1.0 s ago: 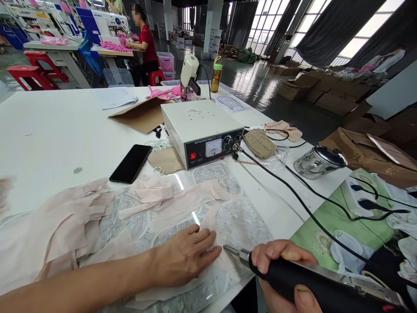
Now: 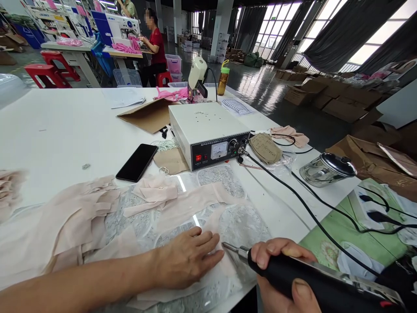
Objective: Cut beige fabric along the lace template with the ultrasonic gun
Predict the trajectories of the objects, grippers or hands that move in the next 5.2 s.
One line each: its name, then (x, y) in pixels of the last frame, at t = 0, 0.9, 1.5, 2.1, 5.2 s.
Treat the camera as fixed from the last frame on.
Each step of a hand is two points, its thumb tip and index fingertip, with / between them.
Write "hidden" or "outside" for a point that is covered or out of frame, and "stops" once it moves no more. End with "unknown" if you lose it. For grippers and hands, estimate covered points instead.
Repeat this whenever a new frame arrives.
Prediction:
black ultrasonic gun: (303, 278) outside outside outside (312, 291)
wide beige fabric panel: (192, 285) (196, 305) (201, 287) (199, 279) (199, 278)
left hand: (211, 263)/(223, 252) (214, 279)/(226, 268) (209, 258)/(221, 247) (208, 259)/(216, 247) (207, 257)/(217, 250)
right hand: (302, 275)/(287, 256) outside/(308, 291) outside/(308, 288) outside/(304, 282) (322, 309)/(292, 270)

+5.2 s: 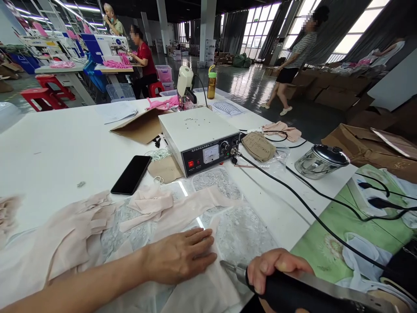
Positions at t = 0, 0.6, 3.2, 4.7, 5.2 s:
black ultrasonic gun: (303, 293) (295, 254) outside hidden (298, 280)
right hand: (313, 311)/(283, 272) (266, 239)/(262, 224) (302, 293)/(271, 281) unknown

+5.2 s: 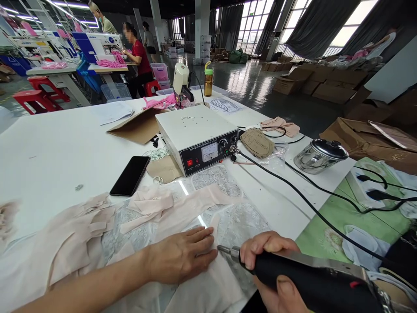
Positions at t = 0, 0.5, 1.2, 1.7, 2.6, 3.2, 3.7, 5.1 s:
black ultrasonic gun: (300, 276) (295, 267) (320, 274) (323, 292) (328, 296) (326, 293) (334, 304) (334, 304)
wide beige fabric panel: (199, 287) (198, 287) (199, 283) (198, 288) (193, 289) (188, 281) (194, 275) (192, 281)
left hand: (207, 267)/(217, 255) (207, 267)/(217, 256) (201, 262)/(212, 251) (185, 283)/(186, 282) (196, 261)/(209, 254) (200, 232)/(208, 232) (209, 229)/(213, 237) (209, 239)/(209, 245)
right hand: (288, 274)/(269, 255) (277, 263)/(265, 249) (308, 268)/(291, 247) (329, 287)/(319, 270) (314, 281)/(319, 266) (304, 282)/(314, 257) unknown

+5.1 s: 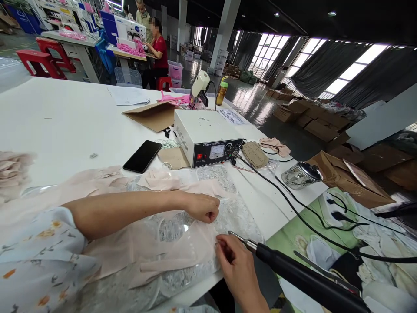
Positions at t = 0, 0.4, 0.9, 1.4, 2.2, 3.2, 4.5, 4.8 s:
black ultrasonic gun: (296, 274) (296, 274) (296, 274) (296, 274) (296, 274) (296, 274) (294, 264) (296, 259)
wide beige fabric panel: (189, 248) (188, 246) (187, 246) (187, 247) (184, 247) (198, 251) (205, 247) (205, 247)
left hand: (206, 219)/(207, 223) (207, 218)/(207, 222) (206, 218)/(206, 222) (205, 218)/(203, 221) (210, 220)/(209, 225) (208, 231)/(215, 229) (205, 231)/(213, 228) (205, 231)/(212, 228)
right hand: (220, 244)/(215, 242) (216, 225)/(212, 229) (212, 220)/(212, 225) (212, 222)/(213, 227) (221, 246)/(216, 241) (228, 255)/(216, 245) (288, 254)/(288, 240) (303, 251)/(290, 236)

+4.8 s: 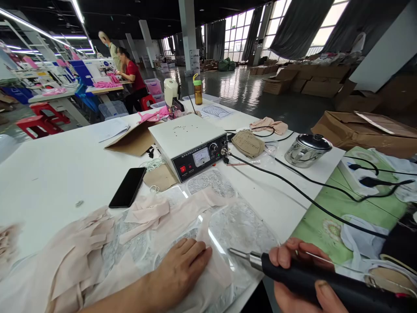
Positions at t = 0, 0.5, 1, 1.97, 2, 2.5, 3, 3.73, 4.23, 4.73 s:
black ultrasonic gun: (316, 283) (278, 263) (281, 268) (295, 265) (294, 263) (287, 242) (261, 235) stops
wide beige fabric panel: (205, 283) (202, 291) (204, 289) (202, 277) (202, 277) (198, 283) (189, 299) outside outside outside
long beige fabric piece: (189, 210) (189, 210) (189, 210) (189, 210) (189, 210) (189, 210) (189, 210) (189, 210) (189, 210) (182, 221)
left hand: (202, 261)/(212, 253) (201, 263)/(211, 252) (202, 262)/(211, 252) (198, 261)/(209, 245) (197, 260)/(209, 244) (183, 281)/(185, 271) (183, 282)/(184, 289) outside outside outside
right hand: (320, 273)/(301, 250) (273, 259)/(266, 245) (268, 260)/(263, 254) (294, 260)/(286, 248) (295, 258)/(287, 246) (295, 238)/(286, 223) (210, 282)/(196, 260) (141, 280)/(114, 302) outside (89, 309)/(108, 297)

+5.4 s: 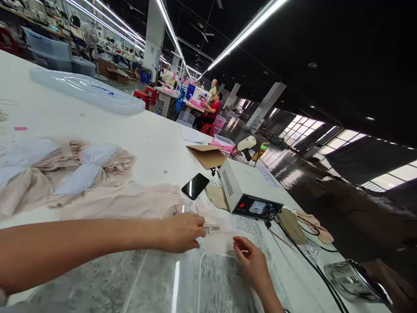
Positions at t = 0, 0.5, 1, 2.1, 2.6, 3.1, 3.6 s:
wide beige fabric panel: hidden hidden hidden (206, 288) (218, 287) (196, 285) (196, 285)
long beige fabric piece: (218, 242) (218, 256) (226, 277) hidden hidden hidden hidden
left hand: (195, 245)/(197, 241) (187, 272)/(189, 279) (216, 266)/(217, 276) (236, 288)/(233, 274) (210, 297)/(216, 287) (217, 210)/(216, 205) (225, 205)/(222, 203)
right hand: (237, 242)/(234, 240) (253, 279)/(244, 261) (259, 303)/(250, 296) unknown

